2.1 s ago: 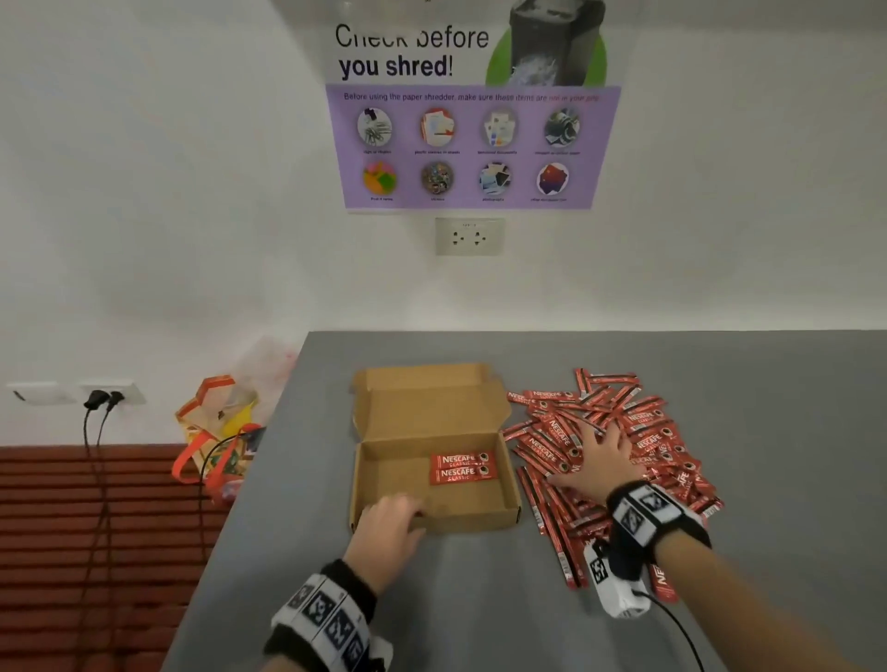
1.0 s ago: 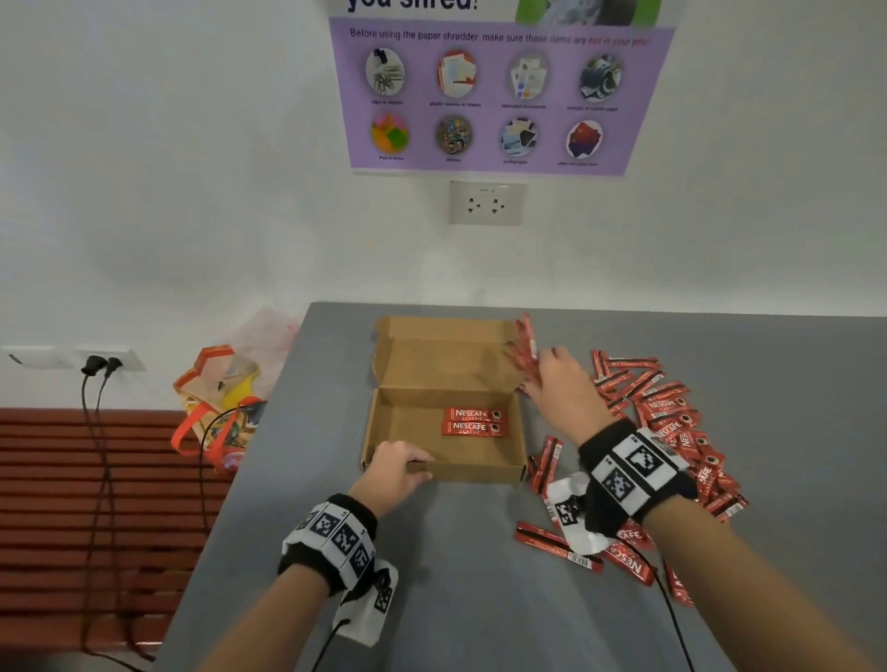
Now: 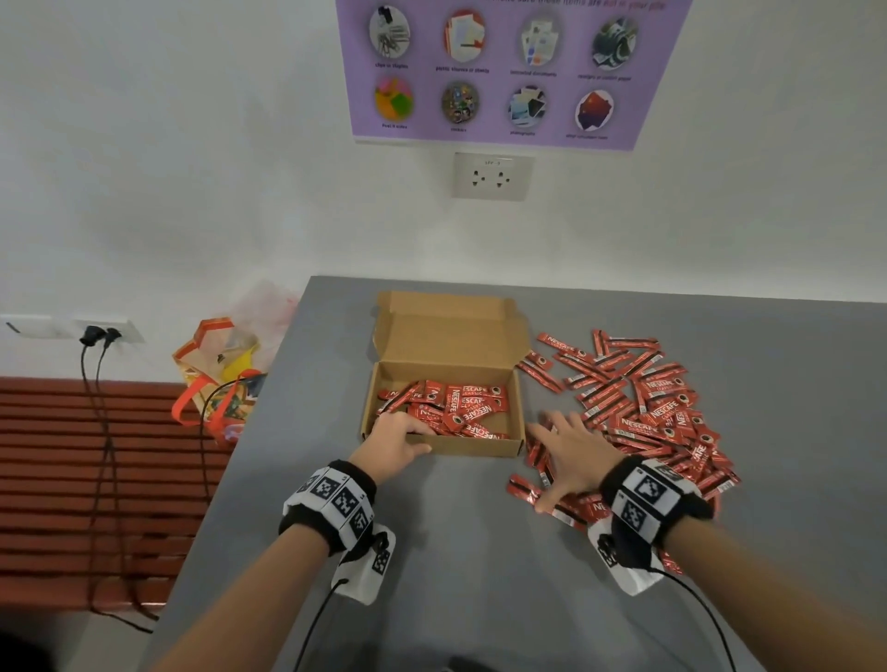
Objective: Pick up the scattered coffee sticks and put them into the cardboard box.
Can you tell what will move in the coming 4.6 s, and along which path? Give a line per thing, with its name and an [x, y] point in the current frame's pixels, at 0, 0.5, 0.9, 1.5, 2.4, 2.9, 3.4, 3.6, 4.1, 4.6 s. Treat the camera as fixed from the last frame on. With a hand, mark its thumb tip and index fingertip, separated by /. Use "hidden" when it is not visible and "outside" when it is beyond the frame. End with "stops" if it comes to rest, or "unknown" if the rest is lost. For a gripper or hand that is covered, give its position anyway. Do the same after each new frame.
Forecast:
small bunch of red coffee sticks: [538, 478] [535, 446] [511, 373] hidden hidden hidden hidden hidden hidden hidden
small bunch of red coffee sticks: hidden hidden hidden hidden [554, 417] [481, 410] [479, 416] [479, 416] [479, 416] hidden
bunch of red coffee sticks: hidden hidden hidden hidden hidden hidden [589, 502] [561, 452] [545, 375] [441, 403]
right hand: [535, 513]/[525, 425] [531, 448]/[526, 436] [501, 377]/[503, 368] [553, 463]/[560, 411] [568, 418]/[564, 403] [510, 425]/[522, 361] [586, 523]/[558, 418] [554, 459]/[547, 414] [549, 386]/[547, 374] [535, 406]/[542, 387]

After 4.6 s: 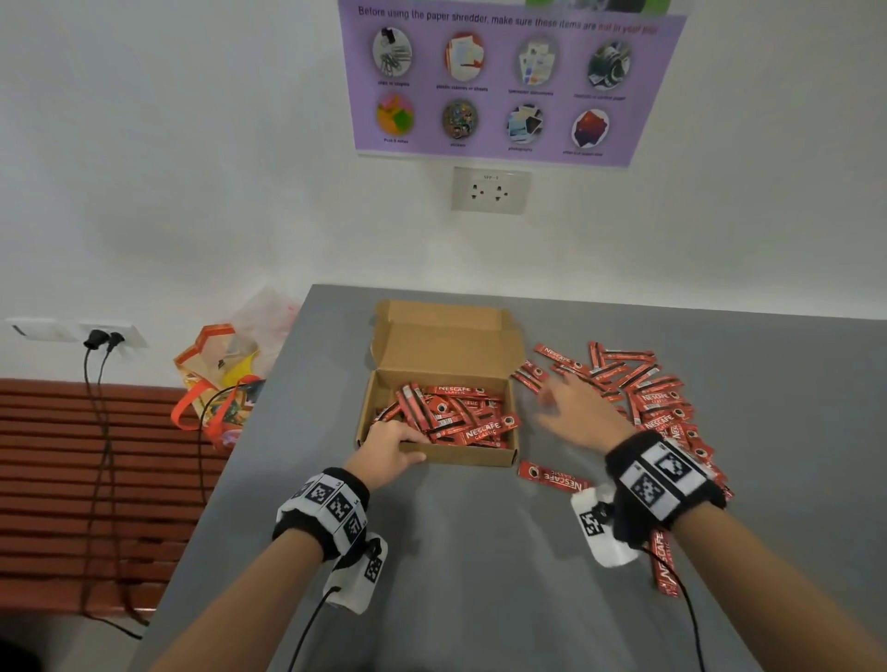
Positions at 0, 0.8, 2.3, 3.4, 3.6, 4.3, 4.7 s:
red coffee stick: [554, 478] [476, 413] [462, 414] hidden hidden hidden hidden
bunch of red coffee sticks: hidden [640, 420] [505, 327] [449, 408] hidden hidden hidden
bunch of red coffee sticks: hidden hidden hidden [561, 462] [556, 444] [471, 368] [473, 390]
right hand: [529, 417]/[537, 398] [471, 393]/[484, 386] [509, 360]/[505, 325] [552, 491]/[562, 431] [545, 459]/[549, 429] [465, 392]/[458, 365] [584, 511]/[604, 432]

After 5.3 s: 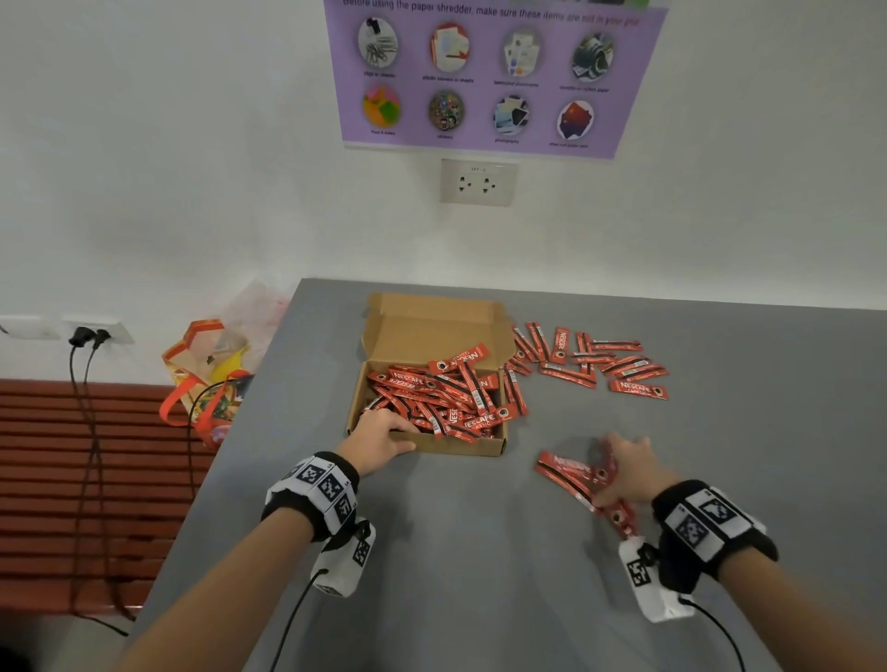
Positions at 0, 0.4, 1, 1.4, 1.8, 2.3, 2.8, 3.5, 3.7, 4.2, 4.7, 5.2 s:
small bunch of red coffee sticks: [582, 481] [534, 430] [439, 371] hidden hidden hidden hidden hidden hidden hidden hidden hidden
red coffee stick: hidden [559, 548] [559, 548] [559, 548] [544, 540] [434, 400] [394, 399] stops
small bunch of red coffee sticks: hidden hidden hidden hidden [535, 429] [531, 427] [527, 424] [459, 395] [452, 410] hidden hidden hidden
bunch of red coffee sticks: [589, 362] [589, 362] [589, 362] [589, 362] [589, 362] [589, 362] [589, 362] [589, 362] [589, 362] [581, 355] [541, 345] [519, 386]
left hand: [415, 441]/[420, 429] [415, 442]/[421, 430] [414, 442]/[418, 428] [413, 445]/[405, 444] [415, 444]/[405, 443] [414, 443]/[415, 440] [415, 443]/[415, 437] [415, 442]/[419, 434] [416, 442]/[409, 439] [415, 445]/[418, 436] stops
right hand: [594, 510]/[601, 450] [549, 459]/[539, 443] [430, 359]/[436, 342] [515, 464]/[516, 450] [552, 539]/[545, 519] [461, 378]/[468, 366] [511, 438]/[521, 397] [447, 380]/[441, 368] [487, 348]/[488, 337] [588, 353]/[648, 348] [515, 367]/[527, 334] [527, 382]/[513, 354]

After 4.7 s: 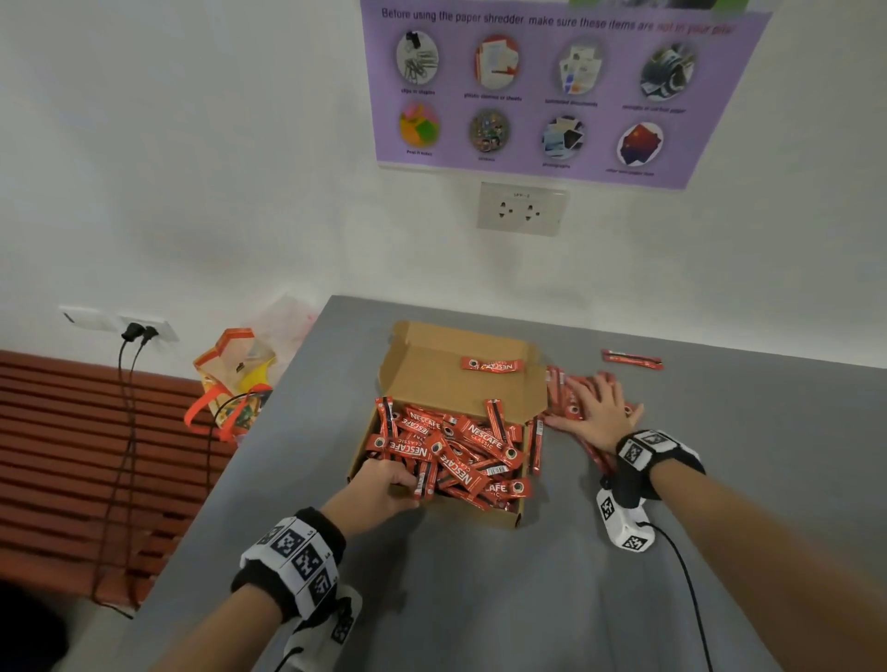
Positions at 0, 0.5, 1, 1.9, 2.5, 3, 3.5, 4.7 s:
bunch of red coffee sticks: [575, 402] [545, 446] [492, 429] hidden hidden hidden hidden hidden
small bunch of red coffee sticks: hidden hidden hidden [549, 468] [559, 455] [472, 455] hidden hidden
left hand: [419, 499]/[428, 488] [418, 501]/[425, 490] [420, 499]/[428, 489] [422, 502]/[424, 503] [419, 503]/[417, 502] [421, 504]/[423, 501] [425, 501]/[435, 490] [419, 501]/[420, 497]
right hand: [543, 420]/[563, 379] [557, 437]/[544, 402] [480, 413]/[466, 397] [532, 484]/[576, 447] [559, 458]/[557, 443] [466, 423]/[472, 391] [612, 374]/[620, 352] [517, 425]/[543, 407]

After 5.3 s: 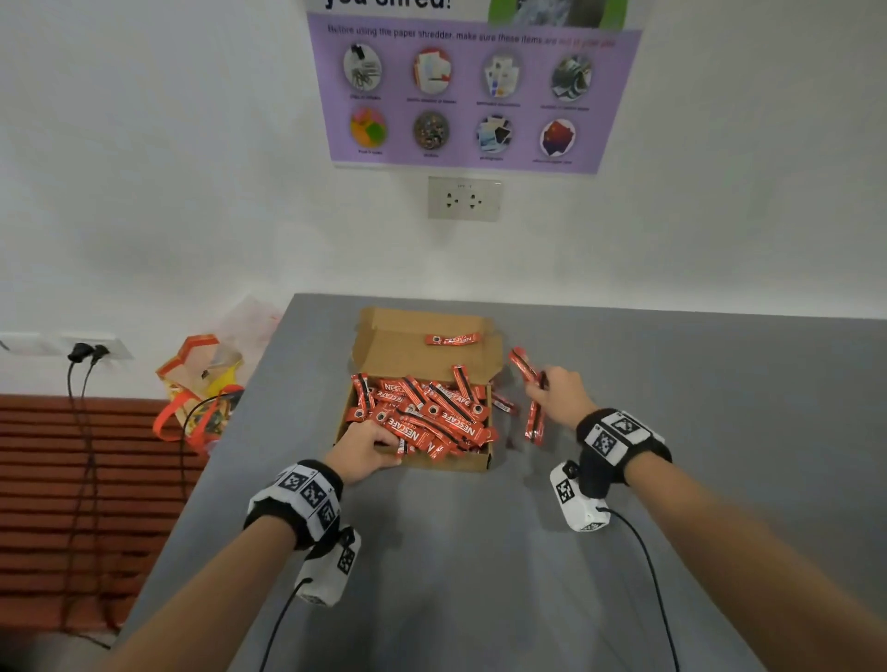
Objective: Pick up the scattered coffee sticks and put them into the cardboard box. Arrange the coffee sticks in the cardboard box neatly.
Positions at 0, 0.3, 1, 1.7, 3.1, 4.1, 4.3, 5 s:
brown cardboard box: [421, 389] [419, 389] [389, 381] [392, 373] [461, 405] [456, 409] stops
small bunch of red coffee sticks: [531, 388] [421, 369] [346, 400] hidden hidden hidden hidden hidden
small bunch of red coffee sticks: hidden hidden [480, 370] [468, 368] [435, 393] hidden hidden hidden
left hand: [399, 461]/[401, 458] [400, 462]/[402, 457] [369, 453]/[363, 458] [371, 447]/[372, 445] [446, 478]/[445, 481] [386, 408]/[386, 399] [398, 397]/[402, 384] [442, 366]/[443, 353]
right hand: [527, 385]/[532, 390] [424, 386]/[432, 385] [495, 411]/[518, 365] [456, 382]/[466, 359] [447, 403]/[444, 385] [490, 405]/[491, 394] [488, 398]/[493, 385] [475, 367]/[475, 361]

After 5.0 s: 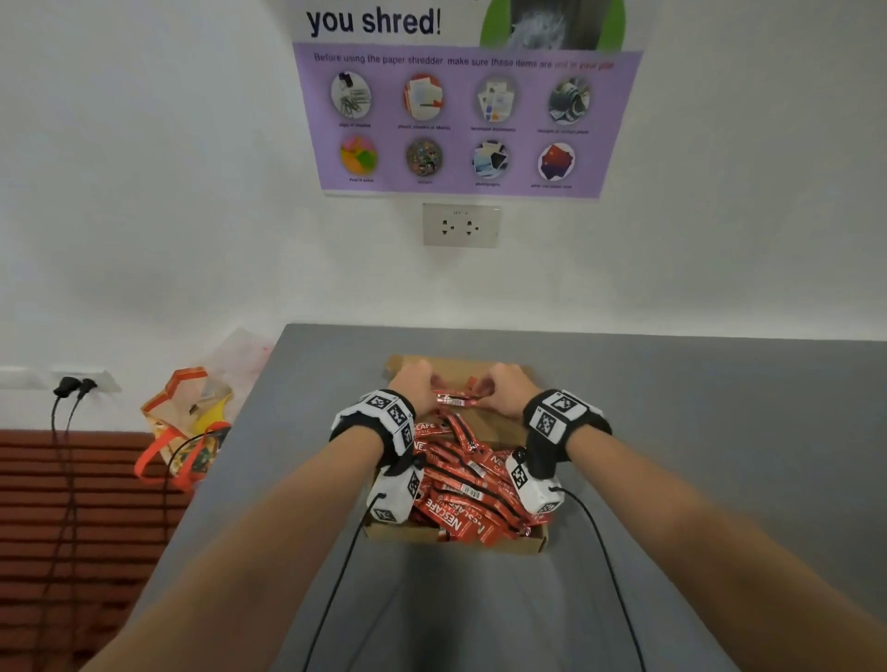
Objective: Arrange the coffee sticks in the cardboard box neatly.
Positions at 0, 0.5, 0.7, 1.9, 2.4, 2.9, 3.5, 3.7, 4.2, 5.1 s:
bunch of red coffee sticks: [459, 394] [462, 397] [485, 397] [446, 403] [443, 402] [463, 402] [463, 402] [463, 402] hidden hidden
bunch of red coffee sticks: hidden hidden hidden hidden [459, 469] [459, 467] [460, 454] [457, 441] [455, 401] [434, 396]
left hand: [439, 403]/[441, 388] [435, 410]/[450, 394] [444, 426]/[457, 408] [423, 444]/[430, 426] [428, 454]/[437, 437] [432, 462]/[434, 447] [434, 446]/[449, 439] [427, 441]/[440, 435] [407, 395]/[419, 396] [416, 425]/[416, 394]
right hand: [475, 404]/[475, 397] [486, 397]/[480, 395] [477, 446]/[483, 433] [456, 402]/[461, 396] [464, 398]/[460, 391] [471, 499]/[481, 459] [470, 475]/[469, 454] [473, 464]/[475, 455] [478, 400]/[479, 396] [454, 414]/[461, 392]

